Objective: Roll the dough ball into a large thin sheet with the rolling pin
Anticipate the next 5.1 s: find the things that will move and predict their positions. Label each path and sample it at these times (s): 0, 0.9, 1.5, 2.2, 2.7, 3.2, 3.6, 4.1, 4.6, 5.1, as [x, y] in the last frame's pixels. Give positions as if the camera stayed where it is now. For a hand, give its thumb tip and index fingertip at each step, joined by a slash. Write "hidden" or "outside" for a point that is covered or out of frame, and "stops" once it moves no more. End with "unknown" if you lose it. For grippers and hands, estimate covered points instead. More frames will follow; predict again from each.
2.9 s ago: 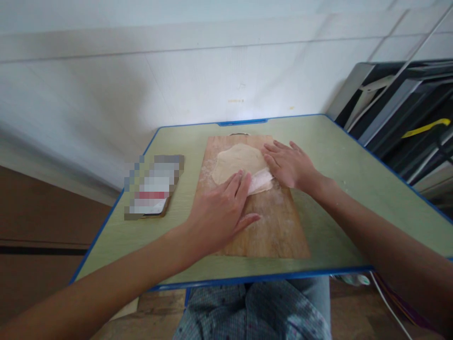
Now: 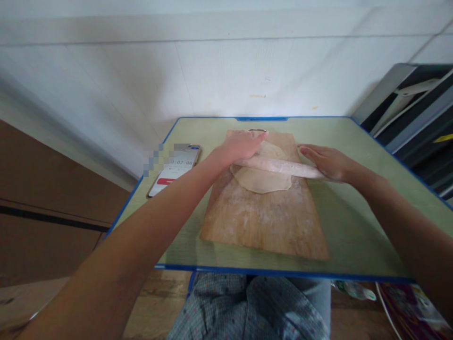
floured wooden rolling pin: [276, 165] [276, 187] [277, 196] [267, 176] [264, 174] [263, 183] [266, 187] [265, 193] [267, 206] [263, 187]
left hand: [264, 138]/[261, 138] [265, 180]/[255, 170] [259, 207]/[260, 189] [246, 177]/[226, 177] unknown
right hand: [303, 149]/[293, 151] [309, 188]/[307, 172] [313, 206]/[310, 184] [288, 158]/[281, 147] [285, 162]/[275, 149] [289, 180]/[279, 158] [292, 189]/[280, 163] [290, 201]/[281, 171] [292, 221]/[288, 182] [279, 181]/[272, 158]

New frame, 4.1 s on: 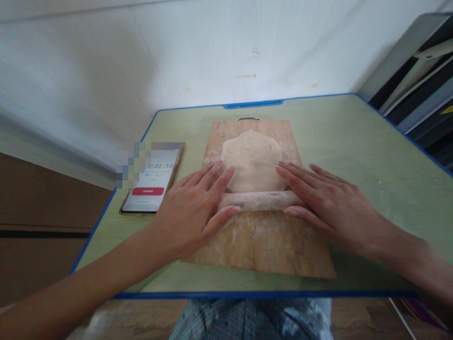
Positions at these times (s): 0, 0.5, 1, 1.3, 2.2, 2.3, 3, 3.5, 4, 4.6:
floured wooden rolling pin: [256, 201] [259, 218] [254, 192] [254, 183] [251, 180] [251, 183] [253, 201] [252, 201] [254, 188] [257, 180]
flat sheet of dough: [253, 163] [251, 171] [248, 168] [248, 165] [249, 163] [249, 164] [252, 171] [251, 173] [251, 165] [257, 160]
left hand: [239, 208]/[235, 172] [247, 246]/[236, 195] [237, 195]/[233, 169] [235, 176]/[230, 159] [235, 161]/[229, 159] [237, 171]/[229, 161] [241, 209]/[236, 176] [243, 207]/[236, 172] [247, 186]/[238, 159] [260, 193]/[247, 171]
right hand: [286, 210]/[276, 171] [290, 233]/[284, 187] [273, 185]/[264, 155] [266, 165]/[262, 144] [267, 164]/[260, 147] [270, 169]/[262, 152] [277, 206]/[269, 175] [274, 215]/[269, 178] [269, 187]/[260, 156] [266, 196]/[269, 173]

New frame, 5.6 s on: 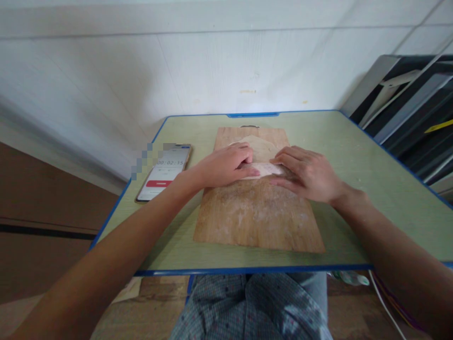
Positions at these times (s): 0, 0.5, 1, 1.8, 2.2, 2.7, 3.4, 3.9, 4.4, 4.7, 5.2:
left hand: [260, 172]/[247, 171] [260, 174]/[247, 169] [258, 184]/[243, 167] [254, 180]/[241, 163] [250, 168]/[242, 158] [247, 161]/[238, 158] [248, 175]/[234, 157] [240, 165]/[234, 159] [243, 170]/[229, 163] [241, 169]/[229, 163] [245, 165]/[231, 160]
right hand: [270, 184]/[274, 169] [277, 180]/[275, 167] [275, 183]/[275, 167] [275, 182]/[274, 165] [277, 175]/[273, 163] [277, 175]/[275, 158] [273, 172]/[277, 158] [278, 170]/[279, 164] [276, 176]/[278, 167] [276, 176]/[277, 166] [278, 170]/[276, 162]

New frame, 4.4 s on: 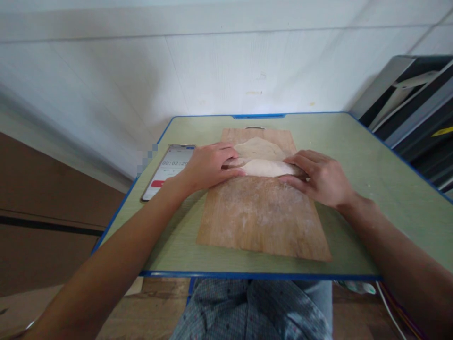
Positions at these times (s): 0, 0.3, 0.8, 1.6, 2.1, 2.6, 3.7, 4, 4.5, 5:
floured wooden rolling pin: [261, 168] [262, 169] [261, 173] [262, 192] [266, 206] [267, 219] [264, 179] [259, 178] [251, 176] [242, 175]
flat sheet of dough: [260, 156] [260, 157] [260, 159] [261, 165] [263, 170] [263, 170] [251, 169] [251, 168] [245, 166] [241, 167]
left hand: [247, 173]/[233, 165] [246, 172]/[233, 165] [250, 167]/[235, 162] [256, 228]/[237, 176] [255, 264]/[237, 192] [260, 289]/[235, 217] [247, 225]/[254, 194] [245, 231]/[255, 196] [243, 232]/[255, 198] [235, 237]/[252, 201]
right hand: [281, 180]/[283, 170] [281, 180]/[282, 169] [283, 174]/[281, 164] [288, 219]/[291, 183] [293, 239]/[295, 199] [303, 256]/[303, 216] [264, 149]/[251, 137] [249, 148]/[237, 139] [227, 149]/[213, 142] [211, 145]/[197, 133]

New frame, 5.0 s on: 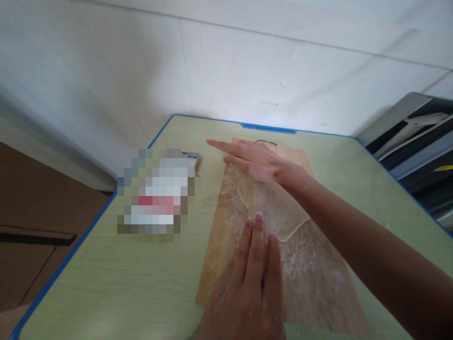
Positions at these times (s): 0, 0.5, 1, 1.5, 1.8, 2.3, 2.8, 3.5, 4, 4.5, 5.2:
floured wooden rolling pin: [261, 204] [250, 204] [246, 206] [244, 204] [241, 204] [234, 207] [271, 212] [271, 214] [251, 211] [243, 215] [240, 219]
flat sheet of dough: [271, 200] [266, 200] [263, 201] [266, 197] [264, 195] [259, 191] [275, 206] [275, 201] [258, 194] [257, 191] [262, 195]
wooden cutting board: [275, 225] [275, 225] [275, 225] [275, 225] [275, 225] [275, 225] [275, 225] [275, 225] [275, 225] [258, 219] [260, 219]
left hand: [250, 289]/[277, 243] [238, 289]/[268, 241] [237, 290]/[260, 242] [235, 291]/[261, 242] [237, 290]/[257, 242] [227, 288]/[245, 238] [297, 301]/[299, 250] [324, 300]/[319, 259] [281, 283]/[301, 256] [256, 287]/[287, 252] [263, 305]/[285, 247]
right hand: [223, 159]/[206, 141] [207, 154]/[187, 134] [204, 147]/[188, 128] [196, 149]/[182, 130] [194, 151]/[181, 131] [181, 152]/[170, 139] [239, 163]/[229, 153] [244, 161]/[222, 152] [208, 159]/[190, 148] [190, 160]/[174, 139] [200, 149]/[193, 125]

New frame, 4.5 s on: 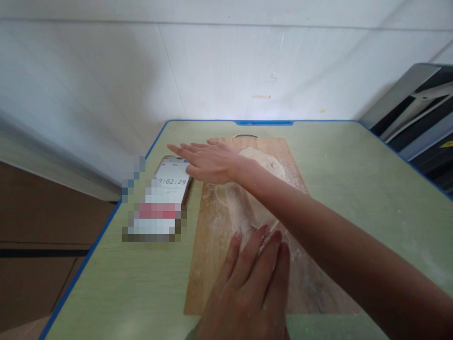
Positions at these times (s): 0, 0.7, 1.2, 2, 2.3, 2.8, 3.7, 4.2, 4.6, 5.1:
floured wooden rolling pin: [242, 215] [239, 219] [278, 227] [290, 231] [286, 230] [281, 231] [274, 238] [270, 242] [284, 237] [294, 233]
flat sheet of dough: [251, 191] [256, 191] [294, 199] [311, 199] [312, 198] [314, 197] [314, 201] [312, 206] [304, 206] [303, 211]
wooden cutting board: [258, 217] [260, 217] [297, 229] [309, 229] [310, 229] [311, 230] [317, 233] stops
left hand: [259, 287]/[288, 250] [266, 305]/[285, 245] [324, 326]/[338, 260] [331, 333]/[359, 274] [329, 329]/[352, 274] [325, 337]/[345, 273] outside/[326, 278] outside/[319, 279] outside/[342, 282] outside/[354, 291]
right hand: [185, 166]/[168, 146] [194, 153]/[186, 130] [228, 158]/[215, 134] [243, 157]/[235, 130] [240, 156]/[235, 131] [234, 160]/[231, 134] [223, 165]/[218, 137] [218, 167]/[213, 139] [245, 168]/[229, 145] [262, 160]/[247, 147]

